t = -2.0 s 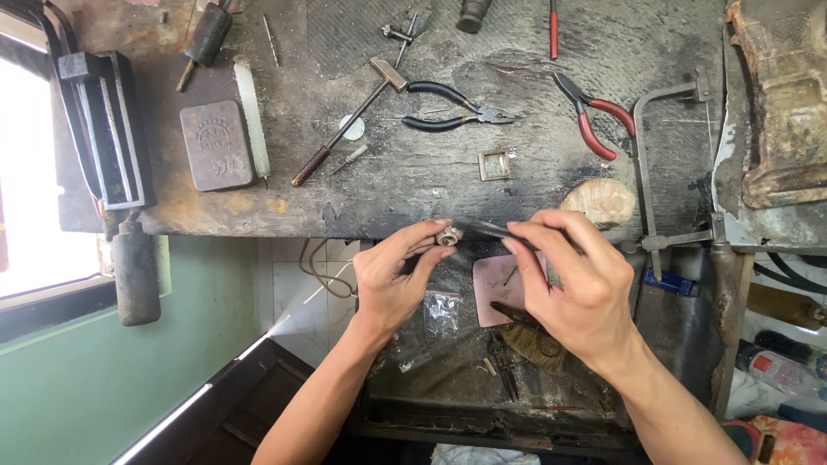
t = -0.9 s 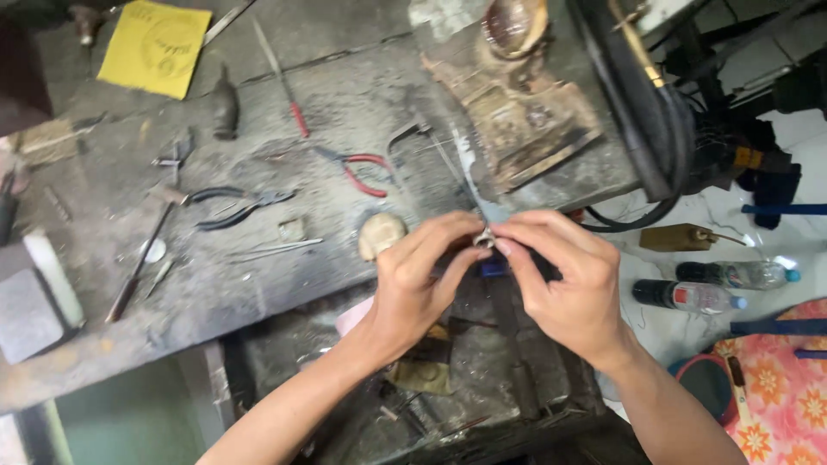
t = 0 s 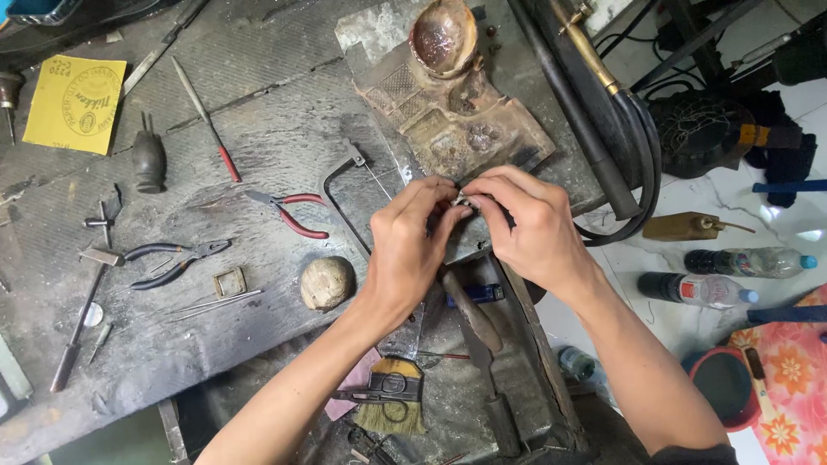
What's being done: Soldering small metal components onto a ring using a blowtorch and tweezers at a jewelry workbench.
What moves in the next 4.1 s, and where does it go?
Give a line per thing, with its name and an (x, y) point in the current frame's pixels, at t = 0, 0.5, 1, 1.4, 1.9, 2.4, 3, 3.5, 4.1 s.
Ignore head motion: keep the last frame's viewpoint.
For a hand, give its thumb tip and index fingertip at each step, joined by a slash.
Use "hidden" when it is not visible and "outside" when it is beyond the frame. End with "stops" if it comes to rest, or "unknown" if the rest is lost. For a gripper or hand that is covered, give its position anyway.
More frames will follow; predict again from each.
jeweler's saw with wooden handle: (381, 220) (381, 220) (381, 220) (381, 220) (381, 220) (381, 220) (394, 273) (282, 162) (284, 157)
left hand: (469, 207)/(456, 197) (460, 205)/(453, 196) (450, 202)/(444, 204) (449, 199)/(444, 202) (450, 198)/(445, 200) (447, 206)/(438, 199) outside outside (374, 437)/(398, 402)
right hand: (475, 191)/(466, 190) (472, 188)/(462, 187) (472, 187)/(464, 189) (472, 188)/(464, 188) (475, 185)/(467, 188) (483, 230)/(472, 228) (446, 276)/(455, 259) (294, 178)/(295, 155) (568, 72)/(594, 53)

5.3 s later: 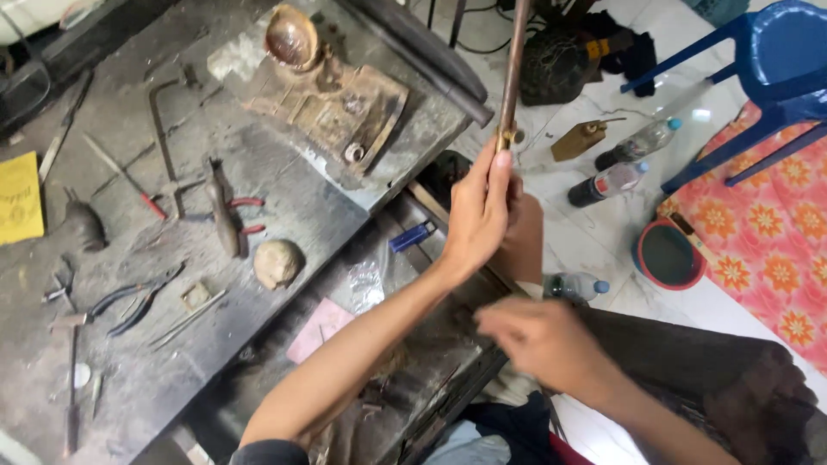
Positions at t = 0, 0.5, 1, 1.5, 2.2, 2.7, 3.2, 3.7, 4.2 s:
brass blowtorch with hose: (508, 110) (475, 125) (457, 131) (494, 174) (488, 182) (487, 181) (460, 200) (457, 191) (462, 192)
blue lighter: (412, 236) (412, 236) (476, 216) (571, 186) (429, 133) (417, 116) (443, 225) (453, 264) (425, 239)
left hand: (505, 159)/(514, 134) (477, 169)/(481, 136) (465, 198)/(448, 169) (512, 248)/(509, 225) (508, 253)/(503, 229) (506, 251)/(501, 229) (495, 254)/(478, 230) (495, 247)/(472, 217) (422, 310)/(423, 266)
right hand: (491, 323)/(475, 320) (426, 292)/(423, 268) (382, 235)/(384, 223) (558, 200)/(563, 162) (413, 134)/(420, 151) (403, 121)/(406, 123) (431, 241)/(427, 224) (520, 224)/(490, 210) (503, 223)/(513, 188)

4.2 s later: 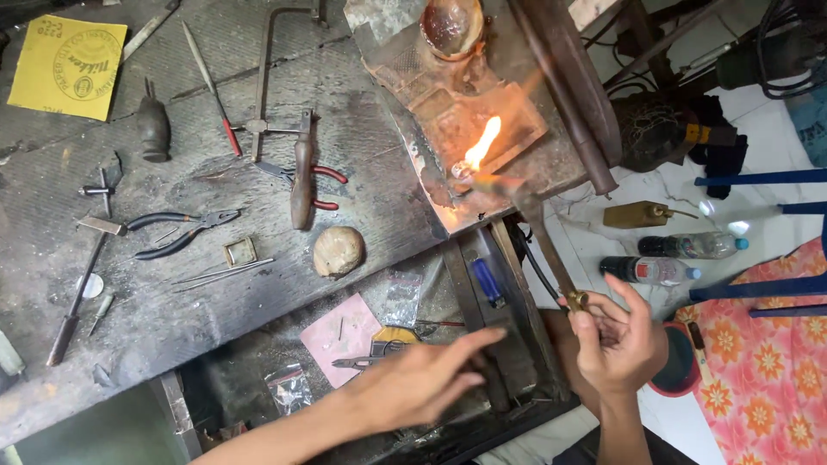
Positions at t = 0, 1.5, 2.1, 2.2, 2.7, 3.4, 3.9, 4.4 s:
left hand: (480, 379)/(501, 334) (379, 340)/(396, 332) (376, 348)/(395, 338) (383, 349)/(395, 342) (403, 374)/(370, 373) (402, 367)/(369, 369) stops
right hand: (584, 310)/(609, 278) (582, 301)/(587, 293) (581, 302)/(588, 296) (582, 303)/(589, 296) (584, 307)/(589, 301) (578, 315)/(584, 306) (583, 315)/(592, 308) (584, 321)/(595, 314)

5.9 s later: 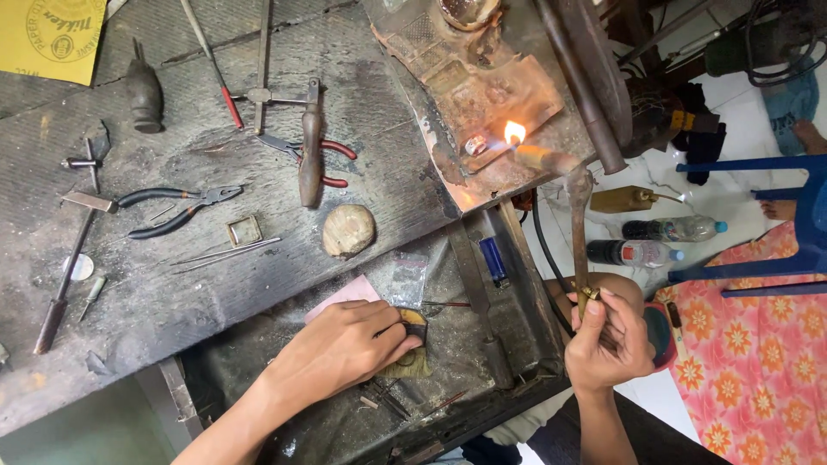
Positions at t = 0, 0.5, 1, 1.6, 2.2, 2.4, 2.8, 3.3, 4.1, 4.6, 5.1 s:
left hand: (421, 342)/(387, 342) (421, 342)/(388, 344) (421, 343)/(389, 343) (423, 344)/(389, 345) (421, 346)/(390, 348) (422, 348)/(394, 346) (422, 351)/(390, 349) (424, 352)/(391, 351) (425, 353)/(391, 352) (406, 344)/(405, 345) (393, 348)/(423, 329)
right hand: (598, 299)/(604, 294) (597, 301)/(601, 294) (599, 303)/(604, 297) (596, 304)/(602, 297) (596, 303)/(603, 295) (595, 303)/(600, 295) (594, 303)/(598, 295) (587, 306)/(593, 296) stops

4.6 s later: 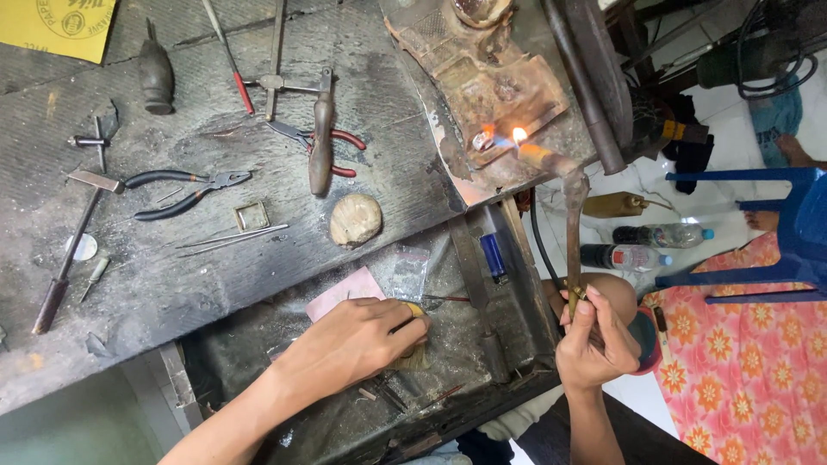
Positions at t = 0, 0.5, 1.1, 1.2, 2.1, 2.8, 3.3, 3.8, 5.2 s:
red-handled cutting pliers: (326, 146) (326, 146) (326, 146) (326, 146) (326, 146) (326, 146) (326, 146) (299, 133) (313, 137)
left hand: (411, 333)/(410, 334) (398, 338)/(427, 319) (393, 337)/(434, 318) (392, 334)/(433, 316) (397, 341)/(439, 319) (404, 333)/(394, 337) (301, 218)/(322, 203) (341, 182)/(344, 181) (364, 309)/(382, 318)

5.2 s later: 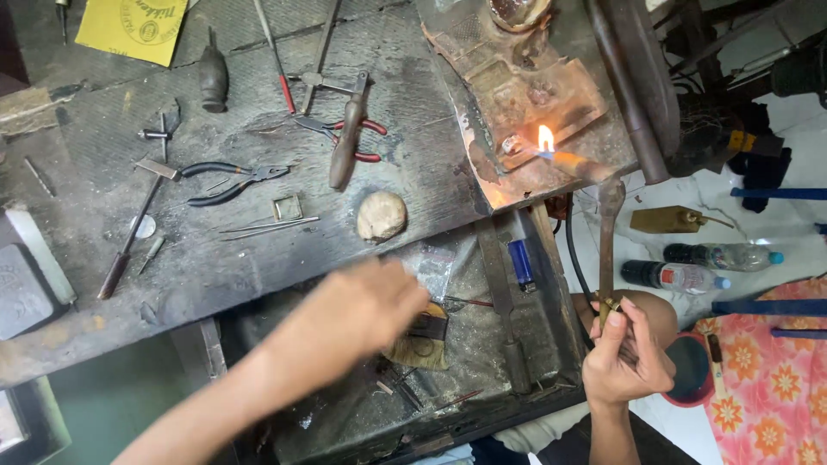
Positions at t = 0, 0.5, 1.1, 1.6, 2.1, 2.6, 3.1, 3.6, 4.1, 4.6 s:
left hand: (384, 302)/(400, 312) (469, 252)/(423, 176) (390, 289)/(415, 267) (75, 276)/(77, 276) (84, 251)/(84, 247) (84, 250)/(86, 248) (78, 257)/(86, 251) (88, 263)/(95, 259) (84, 269)/(91, 245) (286, 323)/(301, 335)
right hand: (623, 310)/(622, 300) (613, 314)/(614, 303) (621, 316)/(618, 304) (616, 313)/(616, 301) (624, 311)/(624, 300) (623, 310)/(623, 299) (623, 309)/(624, 299) (633, 305)/(634, 294) (648, 304)/(643, 297) (646, 312)/(640, 302)

